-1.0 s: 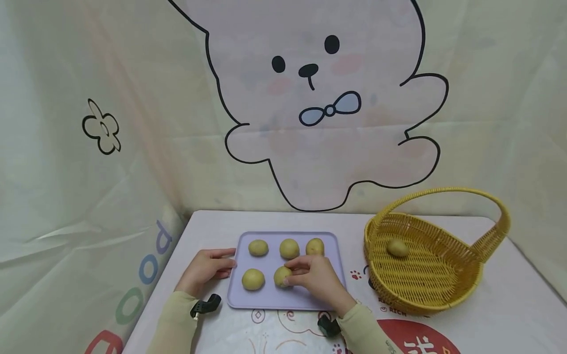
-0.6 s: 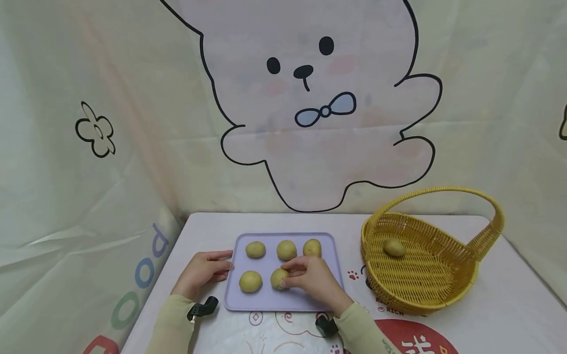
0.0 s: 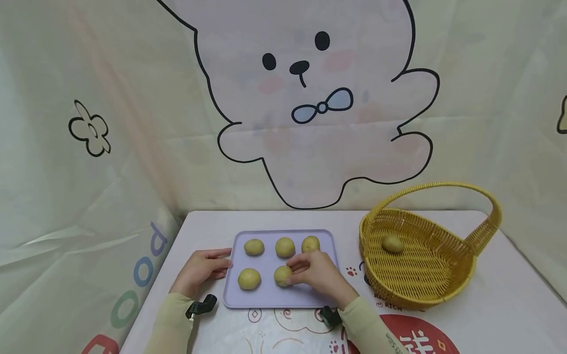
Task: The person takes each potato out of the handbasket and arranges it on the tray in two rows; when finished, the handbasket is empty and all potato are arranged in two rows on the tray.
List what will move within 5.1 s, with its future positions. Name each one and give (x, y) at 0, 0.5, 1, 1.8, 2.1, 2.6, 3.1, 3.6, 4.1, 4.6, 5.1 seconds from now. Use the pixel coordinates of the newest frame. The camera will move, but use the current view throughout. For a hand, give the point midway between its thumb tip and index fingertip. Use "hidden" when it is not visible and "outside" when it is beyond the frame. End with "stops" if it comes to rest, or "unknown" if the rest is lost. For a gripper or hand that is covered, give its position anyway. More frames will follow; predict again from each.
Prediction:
small yellow potato: (392, 244) (392, 244) (392, 244) (392, 244) (392, 244) (393, 244) (395, 242) (399, 249) (367, 271) (322, 274) (312, 275)
right hand: (289, 276) (299, 271) (365, 279) (403, 234) (400, 239) (399, 245) (399, 243) (403, 252) (369, 274) (327, 277) (316, 277)

